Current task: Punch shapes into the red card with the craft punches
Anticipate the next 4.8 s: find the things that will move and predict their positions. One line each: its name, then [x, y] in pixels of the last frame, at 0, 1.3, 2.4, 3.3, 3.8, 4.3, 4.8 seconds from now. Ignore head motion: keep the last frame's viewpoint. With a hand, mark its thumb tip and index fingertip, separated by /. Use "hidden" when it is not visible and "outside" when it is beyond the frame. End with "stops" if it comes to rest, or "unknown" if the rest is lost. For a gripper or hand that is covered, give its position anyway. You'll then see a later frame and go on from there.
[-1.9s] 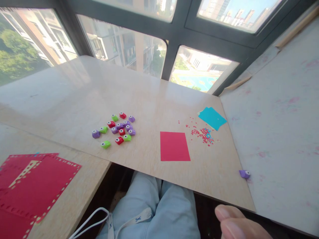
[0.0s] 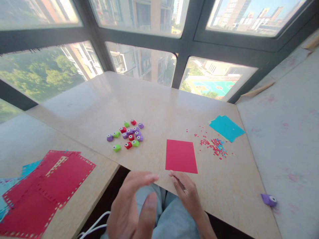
green craft punch: [136, 143] [156, 152] [164, 141] stops
right hand: [174, 179]/[170, 175] [170, 175]/[167, 173] [178, 152]/[183, 142] [185, 145]/[188, 140] [188, 149]/[193, 145] [189, 148]/[192, 148] [191, 144]/[189, 141]

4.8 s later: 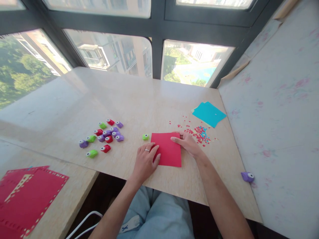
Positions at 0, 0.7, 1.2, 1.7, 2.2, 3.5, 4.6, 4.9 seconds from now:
left hand: [158, 154]/[159, 147] [146, 140]/[147, 132] [144, 142]/[147, 135] [145, 142]/[147, 135] [145, 142]/[146, 135] [145, 141]/[146, 135] [140, 139]/[140, 134] [140, 141]/[141, 138]
right hand: [172, 138]/[171, 134] [171, 137]/[171, 138] [171, 137]/[171, 139] [171, 137]/[172, 140] [171, 138]/[171, 140] [171, 138]/[173, 142] [169, 137]/[171, 140] [169, 138]/[170, 141]

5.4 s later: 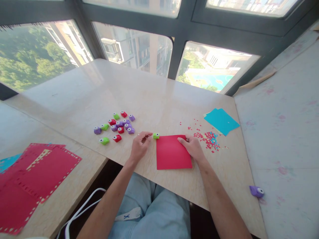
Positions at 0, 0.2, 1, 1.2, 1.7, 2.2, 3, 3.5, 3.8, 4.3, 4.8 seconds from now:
left hand: [151, 136]/[153, 135] [151, 136]/[153, 136] [151, 139]/[154, 138] [151, 141]/[155, 138] [152, 140]/[156, 137] [151, 138]/[154, 137] [152, 138]/[154, 138] [156, 131]/[149, 139] [157, 131]/[151, 138] [159, 134]/[151, 139] [159, 135]/[152, 137]

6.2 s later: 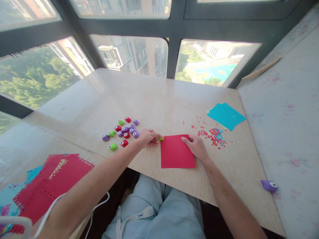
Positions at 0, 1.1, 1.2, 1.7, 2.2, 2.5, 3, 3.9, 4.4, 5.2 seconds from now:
green craft punch: [161, 138] [162, 138] [162, 138] [161, 138] [158, 137] [156, 134] [145, 133] [167, 143] [237, 165] [253, 164]
left hand: [164, 137]/[157, 136] [163, 137]/[157, 136] [163, 137]/[157, 136] [163, 137]/[159, 136] [160, 134]/[156, 133] [162, 137]/[160, 133] [147, 133]/[144, 137] [171, 145]/[166, 147] [240, 170]/[236, 165] [251, 166]/[248, 163]

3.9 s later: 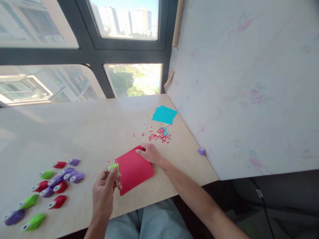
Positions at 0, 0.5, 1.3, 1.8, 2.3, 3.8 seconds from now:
green craft punch: [114, 169] [179, 151] [191, 143] [194, 142] stops
left hand: [117, 168]/[115, 173] [182, 154]/[180, 151] [190, 146]/[189, 144] [184, 147]/[185, 140] [154, 169]/[159, 166] [116, 158]/[125, 149]

